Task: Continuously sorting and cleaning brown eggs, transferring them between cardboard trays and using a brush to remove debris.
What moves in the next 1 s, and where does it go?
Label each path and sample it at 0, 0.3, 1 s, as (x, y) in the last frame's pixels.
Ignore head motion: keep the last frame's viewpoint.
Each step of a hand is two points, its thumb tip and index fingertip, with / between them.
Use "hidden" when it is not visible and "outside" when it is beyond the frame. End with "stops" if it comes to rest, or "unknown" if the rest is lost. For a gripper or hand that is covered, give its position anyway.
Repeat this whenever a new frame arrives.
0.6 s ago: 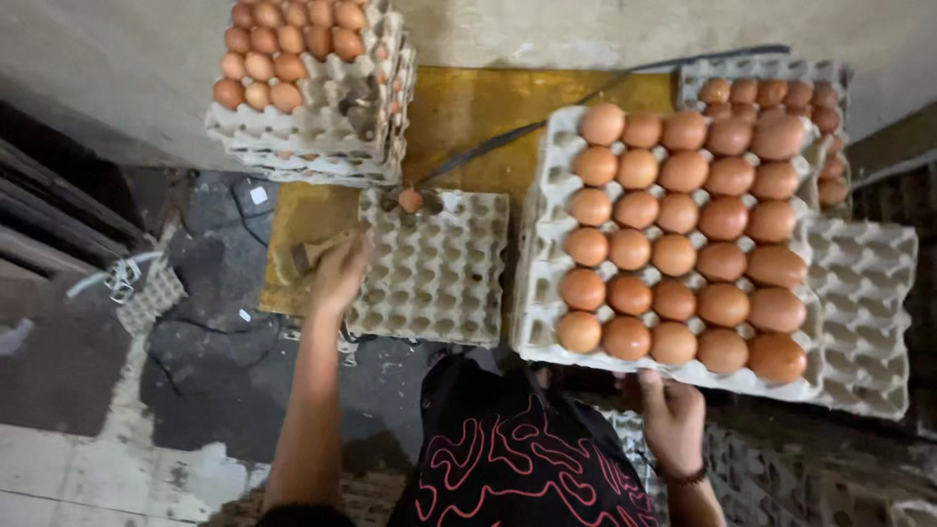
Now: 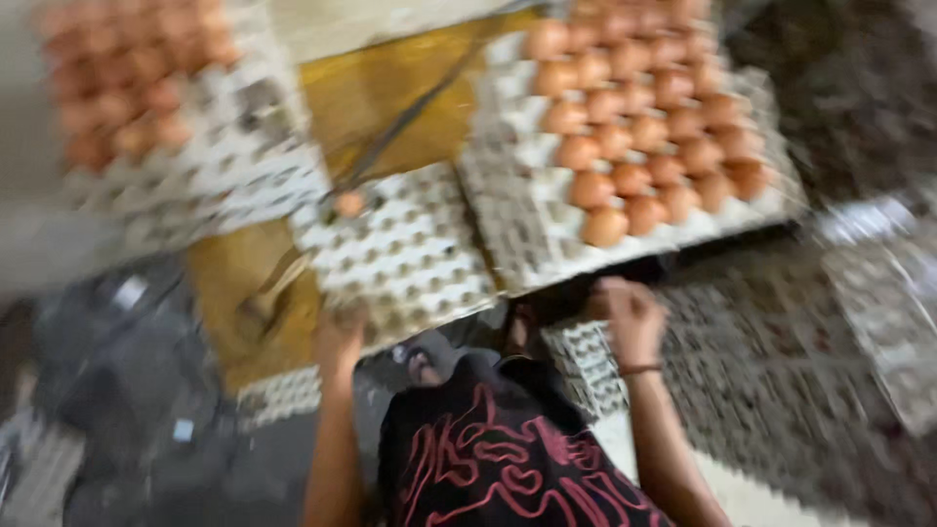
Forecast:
nearly empty cardboard egg tray with one broken egg: (395, 258) (385, 258) (380, 292)
left hand: (363, 322)/(336, 329) (360, 315)/(336, 315) (300, 355)/(296, 328)
right hand: (605, 296)/(598, 295) (497, 350)/(498, 346) (466, 324)/(476, 316)

